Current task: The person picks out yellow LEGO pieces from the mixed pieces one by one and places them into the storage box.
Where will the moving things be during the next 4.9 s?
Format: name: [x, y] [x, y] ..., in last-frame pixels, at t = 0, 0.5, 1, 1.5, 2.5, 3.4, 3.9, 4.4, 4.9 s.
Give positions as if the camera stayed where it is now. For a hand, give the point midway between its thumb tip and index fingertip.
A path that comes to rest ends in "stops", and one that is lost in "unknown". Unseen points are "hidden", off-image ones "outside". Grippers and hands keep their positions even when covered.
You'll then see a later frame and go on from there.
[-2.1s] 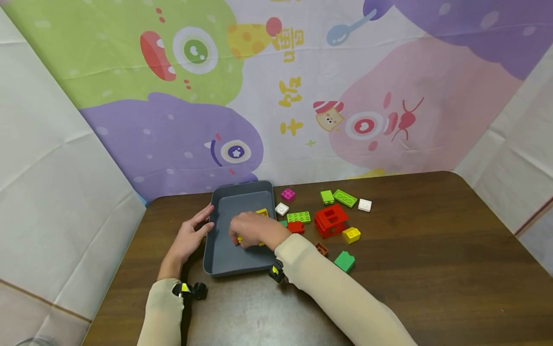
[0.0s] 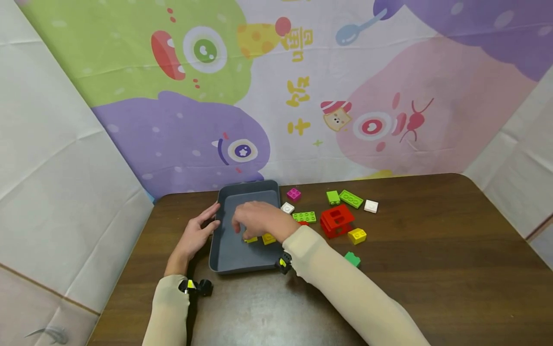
large red LEGO window piece: [337, 220] [337, 220] [337, 220] [337, 220] [337, 220] [347, 207] stops
right hand: [240, 234] [243, 234] [247, 237] [257, 241] [294, 242] [325, 238] [341, 232] [346, 237] [348, 241]

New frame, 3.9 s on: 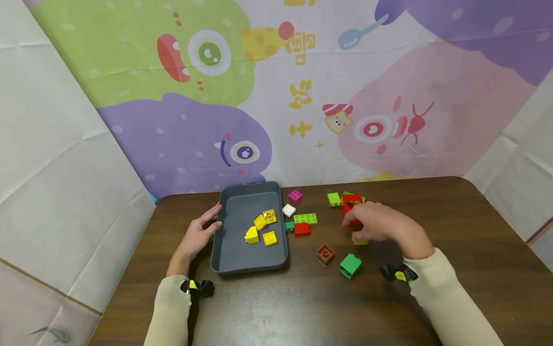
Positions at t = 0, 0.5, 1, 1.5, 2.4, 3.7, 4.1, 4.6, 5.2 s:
yellow square LEGO brick: [360, 239] [360, 239] [358, 238] [357, 239] [354, 232] [348, 217] [341, 200] [335, 199] [319, 198]
right hand: [342, 234] [347, 238] [349, 242] [349, 243] [346, 236] [337, 220] [330, 204] [325, 201] [311, 202]

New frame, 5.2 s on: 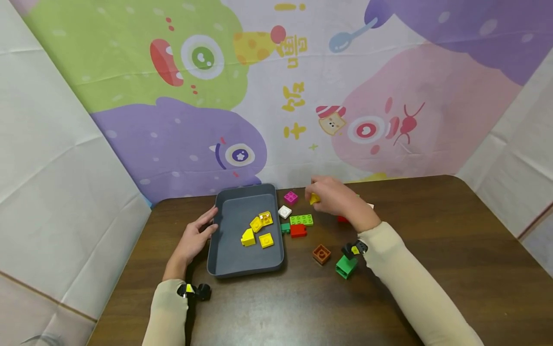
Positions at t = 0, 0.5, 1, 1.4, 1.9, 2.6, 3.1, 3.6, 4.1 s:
yellow square LEGO brick: [314, 199] [298, 201] [282, 203] [270, 206] [262, 214] [262, 228] [262, 232] [262, 230] hidden
right hand: [306, 203] [292, 205] [276, 208] [266, 211] [260, 219] [263, 230] stops

